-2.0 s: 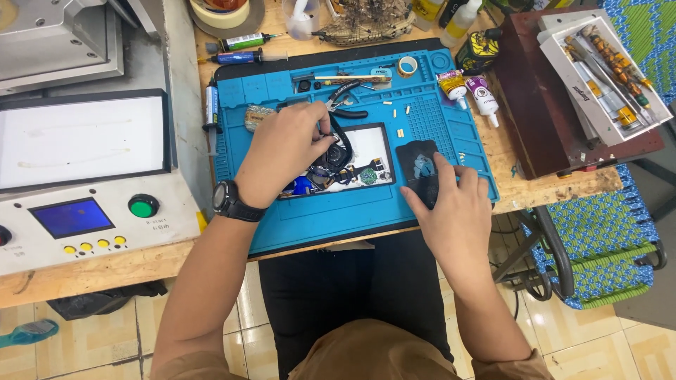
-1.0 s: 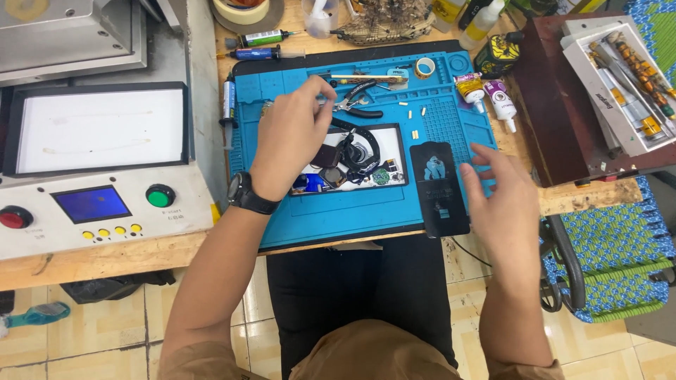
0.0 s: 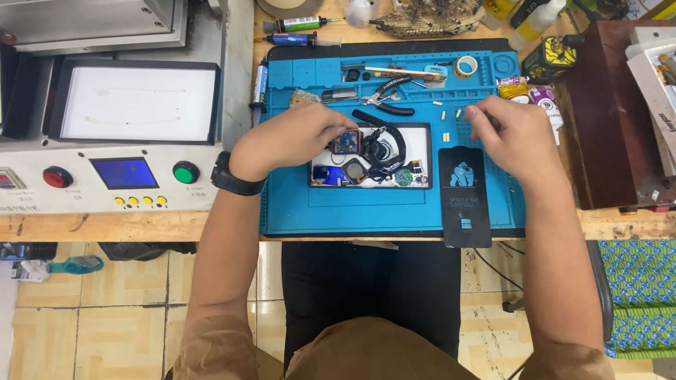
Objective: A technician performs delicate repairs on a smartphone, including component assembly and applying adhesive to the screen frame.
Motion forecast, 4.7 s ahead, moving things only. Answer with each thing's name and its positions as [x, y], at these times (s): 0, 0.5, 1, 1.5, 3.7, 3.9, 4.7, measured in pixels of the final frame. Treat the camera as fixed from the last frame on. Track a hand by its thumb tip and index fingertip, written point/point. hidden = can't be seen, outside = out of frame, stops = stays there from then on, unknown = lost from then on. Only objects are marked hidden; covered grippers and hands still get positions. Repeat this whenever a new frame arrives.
black fitness band: [386, 148] [386, 148] [406, 149] [406, 151] [400, 150] stops
purple smartwatch body: [345, 142] hidden hidden hidden [326, 142] stops
black smartwatch body with exposed circuits: [374, 151] [371, 150] [381, 148] [361, 146] stops
left hand: [345, 128]/[357, 130] [356, 157]/[364, 139] [371, 138]/[372, 135] [362, 125]/[360, 120] unknown
right hand: [471, 112]/[472, 122] [424, 155]/[417, 133] [422, 167]/[421, 160] [420, 168]/[415, 160] [510, 94]/[505, 95] [520, 86]/[510, 98] [518, 103]/[500, 128]

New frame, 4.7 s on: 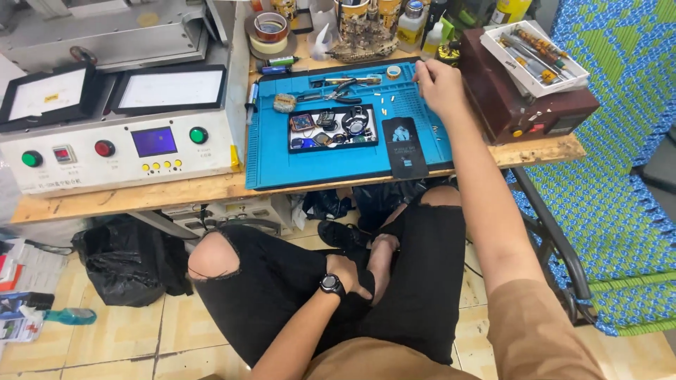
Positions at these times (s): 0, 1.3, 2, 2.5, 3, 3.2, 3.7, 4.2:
left hand: [375, 301]/[346, 271] [395, 219]/[388, 227] [397, 226]/[387, 238] [303, 246]/[293, 267] [234, 269]/[237, 288] [235, 260]/[236, 279] [232, 236]/[233, 257] [252, 269]/[242, 278]
right hand: [419, 63]/[415, 84] [453, 45]/[442, 68] [422, 236]/[433, 248] [391, 240]/[401, 247] [278, 275]/[291, 278] [278, 274]/[290, 276] [292, 242]/[298, 249] [359, 236]/[363, 242]

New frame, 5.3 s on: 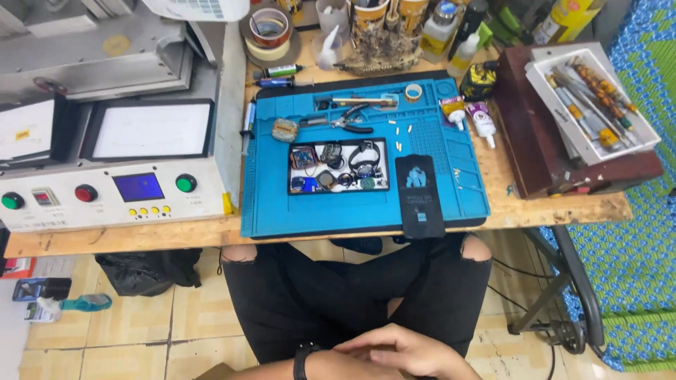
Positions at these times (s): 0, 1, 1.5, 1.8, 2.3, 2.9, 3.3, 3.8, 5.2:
small white glue bottle: hidden hidden [329, 10] [349, 14] [421, 158] [446, 113] [427, 114] [412, 115] [431, 153]
translucent conical glue cap: hidden hidden hidden [347, 5] [415, 150] [443, 104] [423, 110] [408, 112] [427, 153]
tiny cream cylindrical piece: [409, 129] [409, 129] [409, 129] [409, 129] [409, 129] [409, 129] [409, 129] hidden [414, 158]
tiny cream cylindrical piece: [397, 131] [397, 131] [397, 131] [397, 131] [397, 131] [397, 131] [397, 131] [398, 128] [410, 158]
left hand: [399, 373]/[403, 374] [322, 37]/[320, 37] [330, 12]/[321, 15] [354, 26]/[351, 18] [416, 155]/[423, 142] [386, 191]/[391, 139] [370, 184]/[374, 140] [370, 184]/[371, 145] [369, 185]/[368, 153]
right hand: [367, 352]/[338, 343] [441, 131]/[432, 126] [446, 130]/[438, 125] [454, 128]/[448, 120] [418, 179]/[420, 160] [428, 123]/[440, 122] [415, 126]/[426, 120] [404, 124]/[412, 120] [412, 155]/[425, 153]

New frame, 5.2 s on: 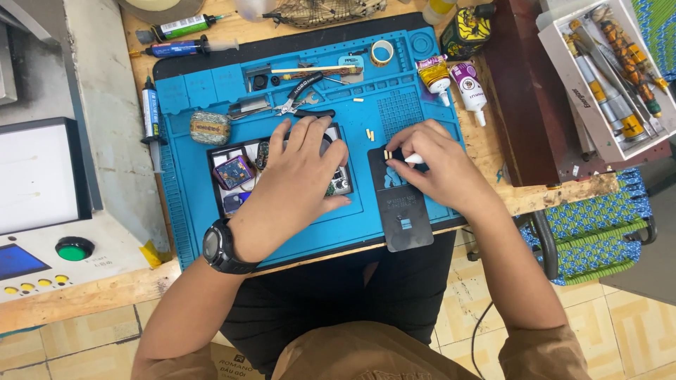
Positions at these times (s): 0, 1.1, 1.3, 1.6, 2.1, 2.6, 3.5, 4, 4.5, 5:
small white glue bottle: [416, 159] [415, 157] [417, 158] [419, 156] [396, 208] [385, 204] [480, 210] [457, 180] [408, 155] [454, 131]
translucent conical glue cap: [411, 159] [410, 157] [411, 156] [414, 154] [392, 196] [381, 198] [386, 146] [388, 128] stops
left hand: [340, 203]/[335, 168] [346, 206]/[340, 169] [348, 198]/[345, 169] [353, 177]/[351, 160] [396, 211]/[405, 198] [395, 217]/[404, 207] [412, 133]/[412, 130] [381, 163]/[384, 147] [377, 156]/[378, 147] [379, 163]/[389, 148]
right hand: [392, 159]/[410, 163] [393, 161]/[411, 165] [393, 160]/[412, 166] [395, 158]/[415, 164] [386, 211]/[369, 191] [386, 210]/[365, 197] [490, 204]/[461, 205] [425, 184]/[445, 187] [399, 163]/[403, 161] [402, 152]/[431, 143]

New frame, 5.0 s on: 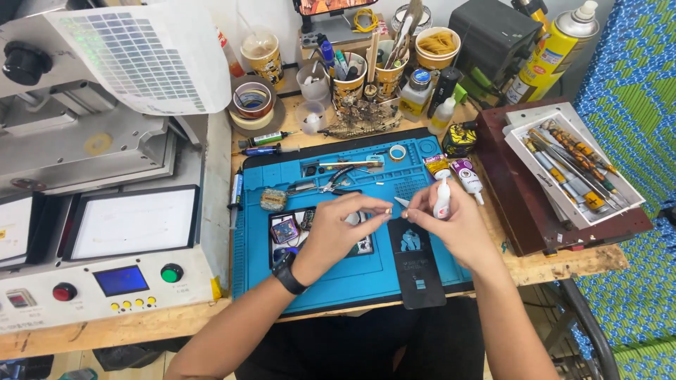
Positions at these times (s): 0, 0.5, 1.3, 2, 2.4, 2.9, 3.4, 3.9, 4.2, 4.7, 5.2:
small white glue bottle: [443, 198] [447, 224] [443, 227] [441, 224] [439, 228] [451, 229] [461, 259] [453, 265] [448, 265] stops
tiny cream cylindrical piece: [405, 214] [409, 242] [404, 251] hidden hidden [404, 247] [405, 252] [409, 262] stops
tiny cream cylindrical piece: [389, 211] [403, 238] [401, 247] hidden hidden [401, 245] [401, 249] [405, 259] stops
left hand: [385, 215]/[391, 205] [402, 238]/[406, 227] [403, 245]/[407, 236] [401, 245]/[408, 233] [402, 247]/[408, 238] [401, 246]/[405, 236] [400, 247]/[401, 237] [404, 256]/[402, 244] stops
right hand: [406, 214]/[426, 207] [409, 239]/[433, 231] [406, 248]/[429, 236] [402, 245]/[426, 234] [402, 248]/[424, 238] [448, 230]/[436, 239] [460, 269]/[463, 240] [455, 267]/[470, 261] [452, 266]/[463, 260] [447, 266]/[456, 260] [445, 266]/[455, 257]

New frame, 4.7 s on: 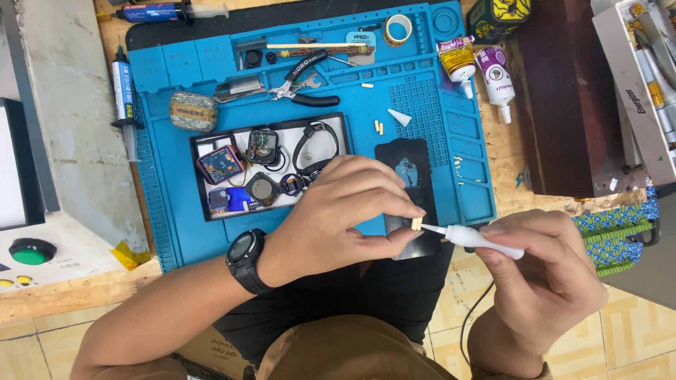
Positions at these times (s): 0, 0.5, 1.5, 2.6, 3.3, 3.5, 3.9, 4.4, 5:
small white glue bottle: [473, 237] [470, 236] [472, 236] [488, 235] [521, 208] [502, 204] [494, 202] [502, 204] [501, 212]
tiny cream cylindrical piece: [419, 224] [418, 223] [418, 224] [418, 224] [421, 224] [424, 226] [424, 224] [410, 182] [424, 179]
tiny cream cylindrical piece: [414, 224] [413, 223] [414, 224] [414, 224] [417, 224] [419, 225] [419, 224] [406, 182] [420, 178]
left hand: [417, 229]/[417, 216] [417, 227]/[414, 215] [417, 227]/[416, 217] [417, 226]/[416, 216] [421, 224]/[420, 217] [423, 224]/[424, 219] [423, 226]/[423, 218] [406, 189]/[406, 178] [415, 184]/[423, 172]
right hand: [477, 241]/[491, 232] [474, 239]/[490, 227] [476, 238]/[491, 227] [498, 236]/[511, 230] [520, 223]/[508, 180] [505, 222]/[489, 193] [495, 219]/[479, 191] [500, 213]/[488, 201] [499, 221]/[483, 206]

